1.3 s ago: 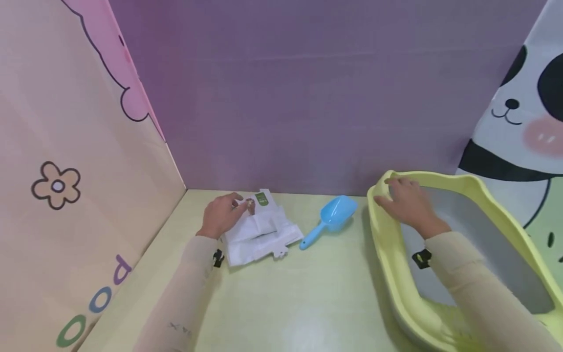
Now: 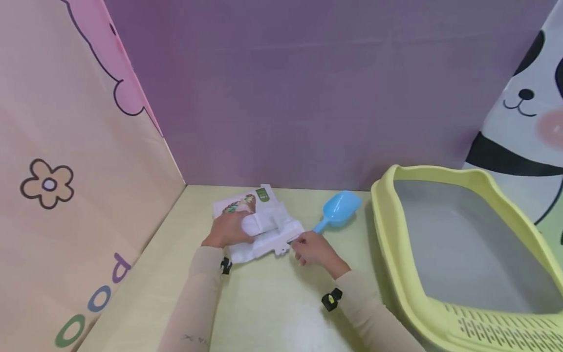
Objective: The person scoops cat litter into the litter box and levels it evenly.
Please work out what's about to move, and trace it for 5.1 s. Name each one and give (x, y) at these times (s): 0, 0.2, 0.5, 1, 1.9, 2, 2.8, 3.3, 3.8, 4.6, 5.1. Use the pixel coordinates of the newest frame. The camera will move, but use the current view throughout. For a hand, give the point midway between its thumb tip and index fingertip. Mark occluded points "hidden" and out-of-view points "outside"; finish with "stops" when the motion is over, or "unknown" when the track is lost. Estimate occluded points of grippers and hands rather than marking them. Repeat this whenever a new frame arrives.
white bag sealing clip: (281, 244) (281, 244) (280, 245) (278, 242) (279, 239) (279, 240) (280, 241) (280, 241) (279, 245) (277, 257) (281, 255)
right hand: (294, 246) (287, 253) (285, 250) (279, 245) (281, 242) (281, 242) (282, 242) (282, 244) (284, 245) (282, 259) (290, 255)

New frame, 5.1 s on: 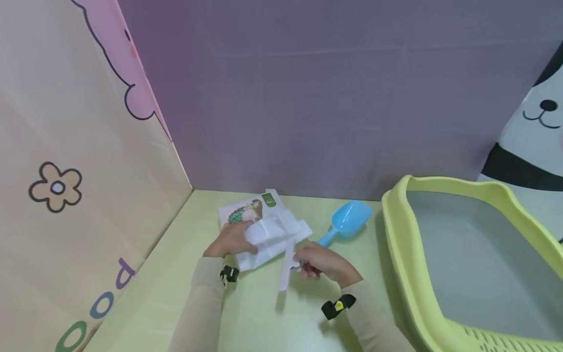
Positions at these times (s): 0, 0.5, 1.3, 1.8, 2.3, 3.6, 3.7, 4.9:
white bag sealing clip: (289, 265) (297, 250) (314, 229) (319, 230) (321, 233) (320, 240) stops
right hand: (297, 265) (305, 250) (318, 230) (322, 230) (324, 230) (325, 233) (325, 233) (336, 232)

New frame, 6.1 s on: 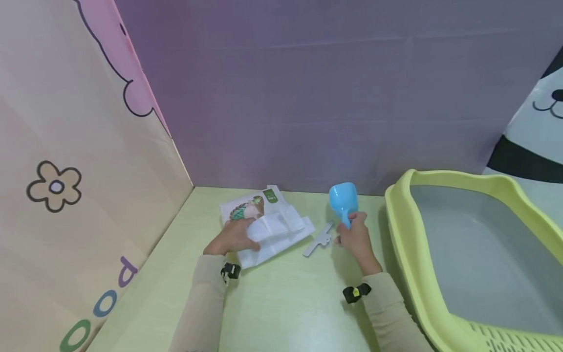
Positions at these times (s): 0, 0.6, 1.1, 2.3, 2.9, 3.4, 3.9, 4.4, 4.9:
blue plastic scoop: (344, 203) (343, 194) (335, 194) (313, 221) (310, 236) (315, 253) (312, 265) stops
left hand: (261, 237) (277, 255) (287, 253) (290, 259) (283, 249) (280, 245) stops
right hand: (347, 220) (344, 217) (338, 219) (320, 246) (328, 256) (337, 266) (332, 272) (331, 267) (333, 272)

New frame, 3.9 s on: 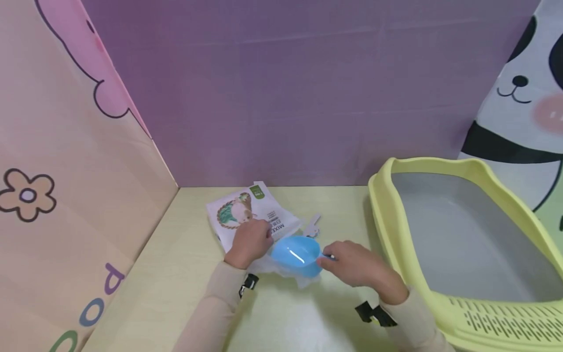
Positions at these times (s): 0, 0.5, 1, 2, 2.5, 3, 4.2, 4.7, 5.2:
blue plastic scoop: (300, 255) (299, 251) (300, 254) (292, 242) stops
left hand: (270, 240) (271, 239) (272, 238) (271, 228) stops
right hand: (321, 262) (320, 257) (322, 262) (308, 252) (308, 258) (310, 262) (304, 243) (300, 247) (298, 246)

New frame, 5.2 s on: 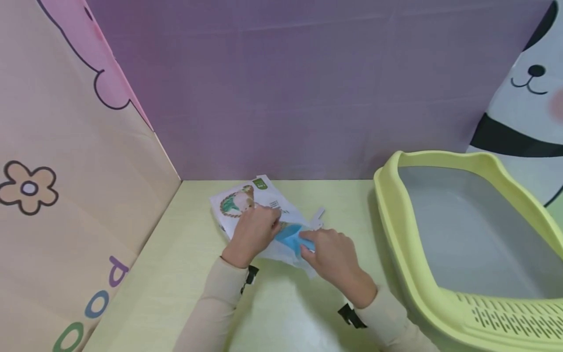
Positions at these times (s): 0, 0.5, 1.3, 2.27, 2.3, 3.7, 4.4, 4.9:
right hand: (302, 242) (301, 239) (307, 245) (307, 248) (307, 248) (310, 257) (306, 251) (310, 249)

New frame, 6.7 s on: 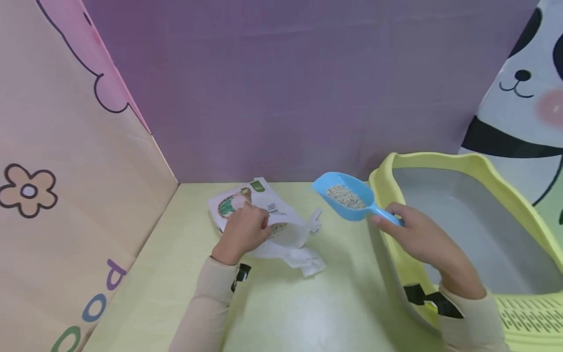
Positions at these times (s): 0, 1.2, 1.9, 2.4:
blue plastic scoop: (350, 198) (433, 191) hidden hidden
right hand: (380, 222) (464, 217) unknown

